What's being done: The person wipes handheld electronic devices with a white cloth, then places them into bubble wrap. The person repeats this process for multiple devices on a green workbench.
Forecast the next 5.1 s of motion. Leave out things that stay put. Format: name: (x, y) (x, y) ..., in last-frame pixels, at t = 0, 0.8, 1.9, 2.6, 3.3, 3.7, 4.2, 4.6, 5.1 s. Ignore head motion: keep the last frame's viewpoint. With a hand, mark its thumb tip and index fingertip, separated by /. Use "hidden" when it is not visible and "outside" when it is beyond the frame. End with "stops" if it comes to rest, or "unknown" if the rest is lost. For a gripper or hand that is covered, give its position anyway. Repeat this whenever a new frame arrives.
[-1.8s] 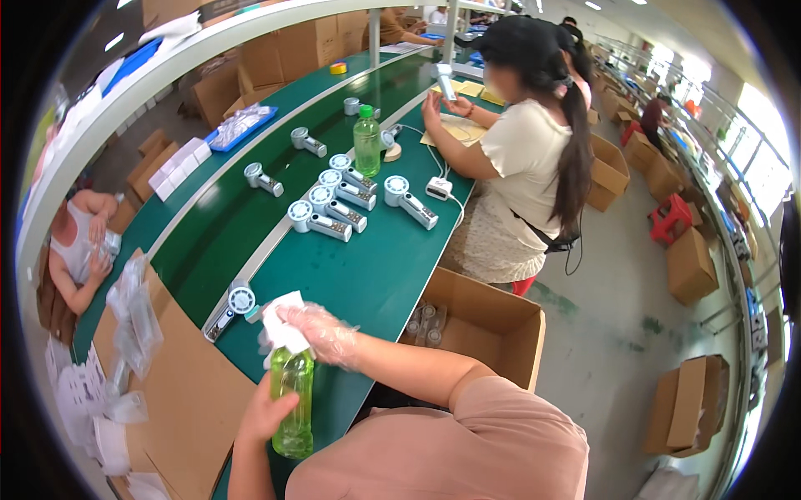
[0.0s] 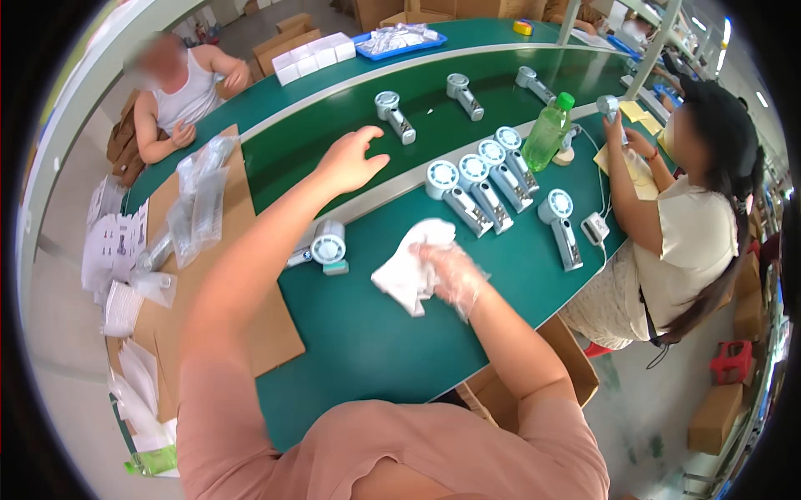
white wiping cloth: (413, 265) (488, 226) (431, 300) (371, 319) (410, 328) (417, 347) (319, 358) (326, 365) (328, 342)
light blue handheld fan: (394, 116) (374, 234) (393, 340) (368, 283) (427, 283) (419, 298) (277, 330) (272, 304) (298, 289)
bubble wrap pouch: hidden hidden hidden hidden (189, 300) (228, 283) (239, 313) (230, 280) (290, 256)
left hand: (384, 161)/(379, 133) (340, 263)/(344, 235) (377, 364)/(390, 346) (356, 373)/(365, 366) (207, 313)/(207, 315) (260, 309)/(253, 308) (265, 316)/(268, 320) (298, 338)/(297, 327) (304, 319)/(312, 317)
right hand: (412, 244)/(410, 241) (526, 227)/(501, 206) (449, 280)/(420, 279) (360, 332)/(366, 303) (408, 332)/(414, 294) (413, 347)/(425, 304) (306, 348)/(307, 336) (304, 335)/(311, 323) (324, 324)/(321, 323)

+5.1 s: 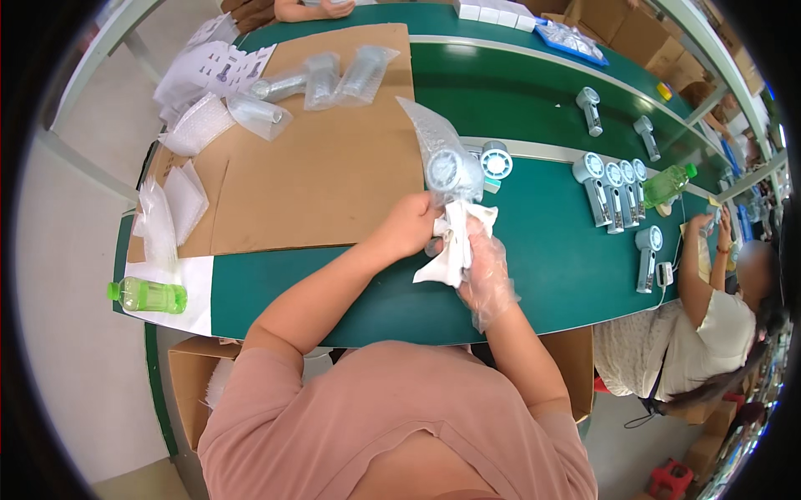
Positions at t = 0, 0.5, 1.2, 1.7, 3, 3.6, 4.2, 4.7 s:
white wiping cloth: (454, 241) (490, 245) (477, 241) (529, 236) (578, 231) (573, 229) (582, 226) (572, 257)
light blue handheld fan: (451, 181) (459, 193) (435, 212) (427, 126) (361, 48) (369, 49) stops
bubble wrap pouch: (441, 152) (437, 194) (434, 217) (428, 118) (361, 48) (369, 48) stops
left hand: (437, 211)/(441, 213) (427, 169)/(433, 174) (405, 190)/(401, 196) (421, 66)/(413, 69) (372, 81)/(364, 65) (292, 101)/(275, 91) (406, 93)/(404, 63) (561, 221)/(562, 219)
right hand: (469, 222)/(452, 222) (516, 211)/(500, 206) (472, 220)/(470, 178) (545, 191)/(524, 177) (605, 212)/(581, 191) (611, 218)/(585, 194) (627, 247)/(606, 216) (645, 301)/(577, 237)

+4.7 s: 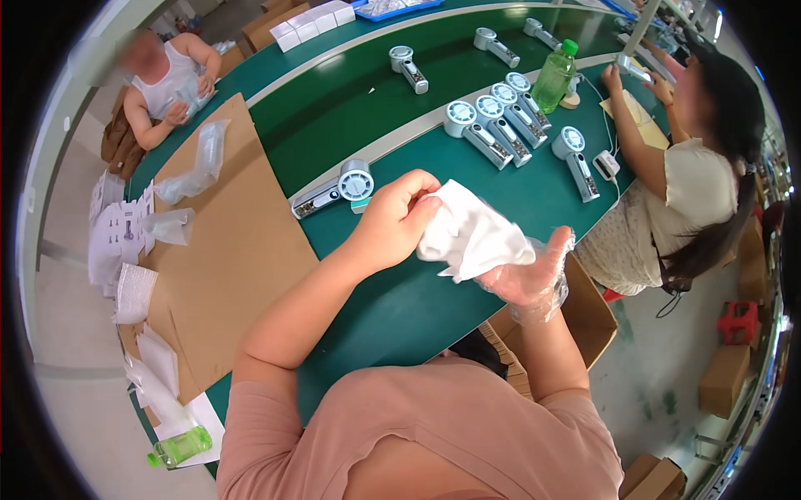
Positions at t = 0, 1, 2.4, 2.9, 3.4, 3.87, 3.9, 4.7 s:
white wiping cloth: (471, 232) (465, 216) (426, 255) (420, 246) (427, 225) (424, 226) (430, 223) (468, 245)
light blue handheld fan: (408, 69) (394, 66) (401, 274) (397, 273) (407, 264) (406, 268) (409, 266) (482, 202)
left hand: (438, 204)/(440, 200) (419, 100)/(407, 87) (408, 298)/(411, 284) (396, 287)/(401, 274) (392, 281)/(401, 271) (399, 281)/(400, 264) (400, 280)/(401, 264) (257, 347)/(252, 333)
right hand: (580, 228)/(467, 207) (485, 194)/(488, 196) (432, 250)/(431, 225) (426, 225)/(425, 211) (449, 210)/(428, 202) (415, 236)/(406, 234) (419, 234)/(411, 230) (452, 230)/(445, 223)

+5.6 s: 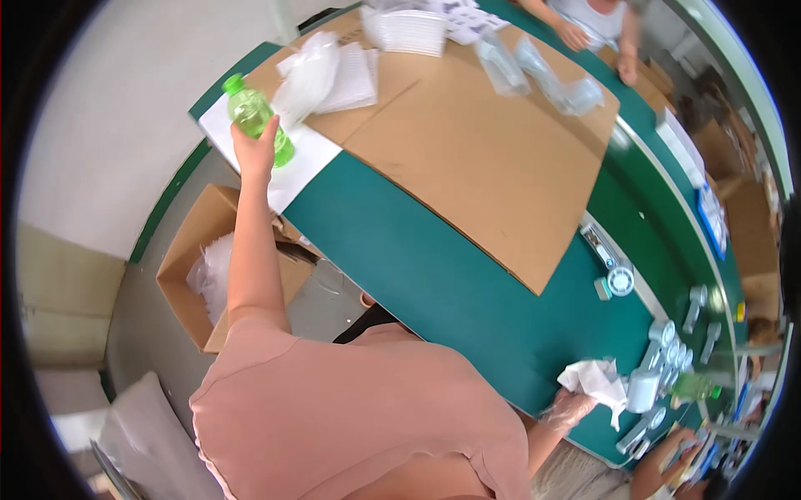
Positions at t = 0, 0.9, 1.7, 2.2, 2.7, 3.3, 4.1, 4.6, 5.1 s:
white wiping cloth: (595, 384) (596, 390) (581, 380) (550, 330) (529, 284) (535, 292) (558, 297) (561, 315) (579, 330)
green plastic bottle: (258, 120) (279, 122) stops
light blue handheld fan: (638, 391) (645, 390) (632, 363) (582, 285) (554, 250) (562, 267) (639, 294) (648, 320) (692, 360)
bubble wrap pouch: hidden hidden (489, 129) (539, 191) (533, 189) (565, 209) (668, 227) (663, 307) (679, 368)
left hand: (275, 118)/(247, 116) (473, 148)/(478, 120) (483, 164)/(471, 157) (512, 212)/(509, 212) (516, 209)/(513, 207) (525, 215)/(525, 208) (531, 239)/(539, 224) (565, 267)/(570, 259) (614, 252)/(614, 256)
right hand: (596, 370)/(605, 365) (615, 390)/(613, 377) (592, 381)/(593, 366) (560, 319)/(553, 309) (536, 269)/(532, 276) (544, 276)/(534, 277) (570, 292)/(554, 276) (579, 314)/(563, 306) (592, 327)/(610, 298)

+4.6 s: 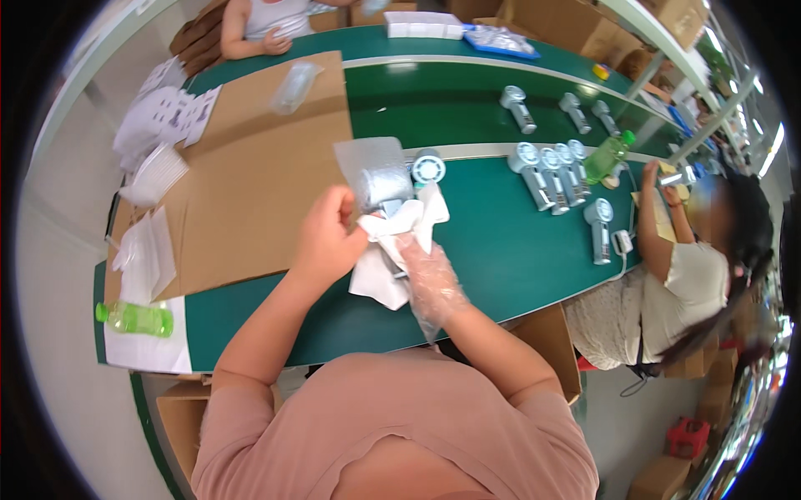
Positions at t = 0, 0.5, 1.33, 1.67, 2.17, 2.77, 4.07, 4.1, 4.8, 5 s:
white wiping cloth: (394, 247) (394, 248) (514, 192) (541, 191) (528, 192) (498, 187) (466, 259) (465, 259) (464, 272) (424, 276)
light blue handheld fan: (386, 191) (340, 193) (261, 79) (256, 96) (339, 78) (339, 78) hidden hidden hidden hidden
light blue handheld fan: (517, 107) (517, 107) (517, 107) (517, 107) (504, 96) (539, 163) (486, 207) (486, 207) (454, 212) (389, 222)
bubble wrap pouch: (374, 170) (333, 217) (261, 79) (256, 96) (339, 78) (339, 78) hidden hidden hidden hidden
bubble wrap pouch: hidden hidden hidden hidden hidden hidden (157, 236) (160, 237) (287, 184) (294, 205)
left hand: (358, 216)/(356, 208) (352, 173)/(356, 175) (248, 73)/(244, 75) (282, 99)/(282, 89) (514, 129)/(507, 119) (471, 206)/(475, 175) (186, 254)/(183, 257) (176, 262)/(175, 265) (321, 219)/(316, 218) (330, 220)/(329, 220)
right hand: (401, 233)/(396, 238) (402, 235)/(390, 201) (541, 175)/(506, 158) (574, 190)/(556, 168) (556, 185)/(537, 170) (507, 193)/(534, 152) (454, 265)/(463, 224) (460, 265)/(468, 222) (451, 259)/(459, 244) (410, 266)/(411, 250)

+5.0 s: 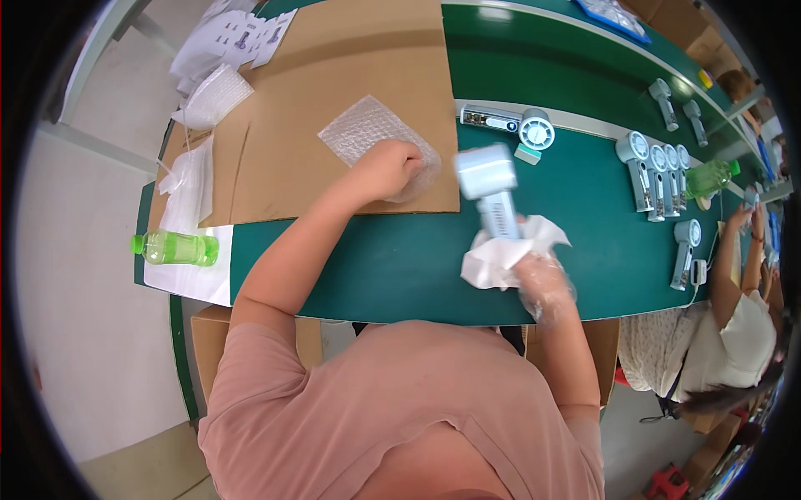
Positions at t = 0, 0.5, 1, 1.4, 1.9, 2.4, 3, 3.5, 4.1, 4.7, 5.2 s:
white wiping cloth: (511, 252) (467, 232) (442, 227) (466, 227) (486, 228) (475, 224) (486, 231) (473, 254) (657, 173) (623, 92) (561, 127)
light blue handheld fan: (491, 187) (434, 187) (416, 155) (457, 164) (489, 155) (489, 175) (498, 190) (437, 205) (372, 11) (381, 15) (381, 15)
light blue handheld fan: (663, 104) (663, 104) (663, 104) (663, 104) (663, 104) (663, 104) (663, 104) (663, 104) (663, 104) (636, 80) (560, 87)
bubble wrap pouch: (376, 141) (359, 142) (379, 110) (453, 77) (483, 79) (491, 131) (467, 142) (434, 205) (370, 10) (378, 16) (378, 16)
left hand: (415, 165)/(414, 164) (425, 147)/(421, 149) (453, 182)/(455, 175) (422, 167)/(421, 141) (459, 159)/(464, 135) (472, 162)/(470, 148) (484, 189)/(493, 184) (443, 150)/(433, 162) (350, 24)/(355, 20) (339, 93)/(342, 77) (522, 122)/(542, 123)
right hand: (500, 240)/(501, 218) (466, 226)/(459, 228) (432, 218)/(429, 228) (467, 206)/(447, 210) (471, 217)/(467, 209) (479, 207)/(462, 216) (485, 233)/(482, 237) (492, 250)/(491, 227) (693, 185)/(670, 151) (631, 100)/(633, 98) (584, 129)/(567, 112)

